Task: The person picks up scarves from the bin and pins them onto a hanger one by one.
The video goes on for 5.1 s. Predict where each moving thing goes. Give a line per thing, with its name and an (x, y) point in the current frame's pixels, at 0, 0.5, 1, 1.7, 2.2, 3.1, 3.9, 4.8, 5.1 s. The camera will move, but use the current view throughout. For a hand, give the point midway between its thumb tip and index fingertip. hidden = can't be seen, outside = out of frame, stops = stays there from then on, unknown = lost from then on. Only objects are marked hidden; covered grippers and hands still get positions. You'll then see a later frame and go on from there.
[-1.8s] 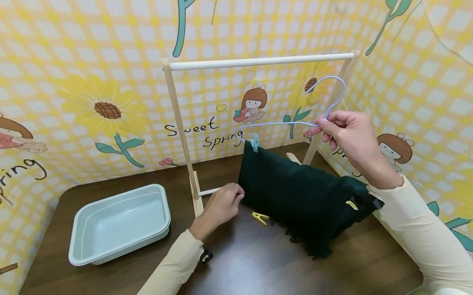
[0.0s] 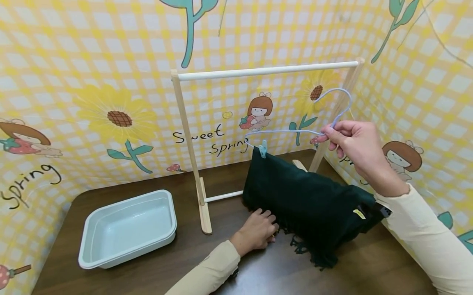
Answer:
lavender wire hanger: (324, 134) (321, 137) (316, 142) (312, 142) (310, 142) (305, 142) (300, 142) (298, 141) (295, 142)
dark green fringed scarf: (310, 206) (309, 211) (308, 210) (306, 210) (307, 211) (306, 215) (303, 213) (299, 218) (297, 222)
yellow clothespin: hidden hidden hidden (273, 203) (280, 196) (298, 182) (308, 179) (323, 179) (329, 182)
teal clothespin: (263, 149) (262, 153) (261, 155) (257, 157) (255, 158) (251, 160) (246, 160) (244, 159) (241, 161)
left hand: (266, 233) (266, 235) (264, 225) (267, 203) (275, 195) (293, 182) (302, 180) (315, 179) (320, 183)
right hand: (313, 133) (311, 138) (307, 139) (300, 139) (299, 140) (295, 140) (291, 141) (288, 139) (286, 139)

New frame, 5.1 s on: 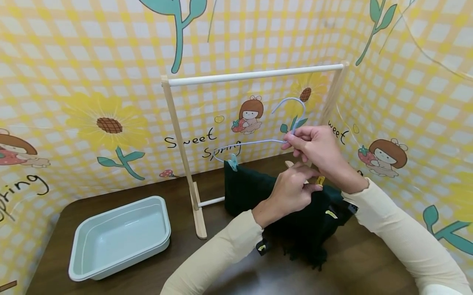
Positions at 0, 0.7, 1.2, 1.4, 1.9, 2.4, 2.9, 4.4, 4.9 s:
lavender wire hanger: (286, 143) (284, 144) (282, 146) (281, 148) (286, 146) (288, 146) (290, 143) (305, 119) (314, 110)
dark green fringed scarf: (290, 221) (287, 230) (272, 203) (270, 202) (273, 201) (296, 215) (286, 210) (296, 196) (302, 188)
yellow clothespin: (320, 181) (332, 187) (331, 190) (331, 191) (330, 194) (329, 199) (330, 198) (346, 178) (353, 170)
teal clothespin: (234, 163) (231, 165) (225, 164) (223, 165) (229, 162) (232, 160) (236, 157) (251, 136) (258, 129)
left hand: (312, 182) (324, 189) (317, 191) (315, 192) (319, 197) (288, 190) (219, 187) (176, 187) (176, 184)
right hand: (277, 140) (274, 142) (274, 148) (274, 150) (276, 149) (279, 147) (280, 143) (293, 116) (301, 108)

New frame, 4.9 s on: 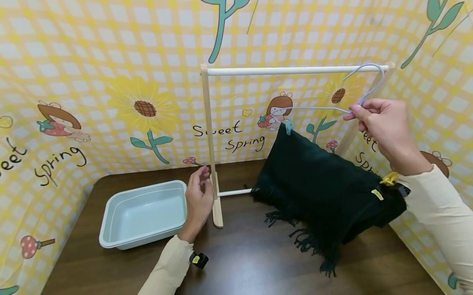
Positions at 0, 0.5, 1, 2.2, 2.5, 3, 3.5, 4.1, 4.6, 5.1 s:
lavender wire hanger: (351, 112) (356, 102) (365, 94) (363, 95) (361, 92) (363, 88) (358, 93) (359, 92) (359, 96) (357, 102)
dark green fringed scarf: (329, 191) (334, 185) (340, 177) (339, 174) (339, 171) (341, 167) (338, 169) (340, 168) (340, 171) (339, 175)
yellow clothespin: (389, 179) (397, 170) (403, 161) (397, 157) (394, 153) hidden hidden (388, 151) hidden hidden
teal clothespin: (288, 126) (293, 119) (300, 113) (304, 112) (306, 109) (308, 106) (307, 109) (309, 109) (312, 112) (313, 117)
left hand: (200, 173) (200, 171) (200, 169) (206, 163) stops
right hand: (337, 108) (343, 100) (347, 92) (347, 91) (348, 88) (350, 84) (346, 88) (346, 88) (346, 92) (344, 99)

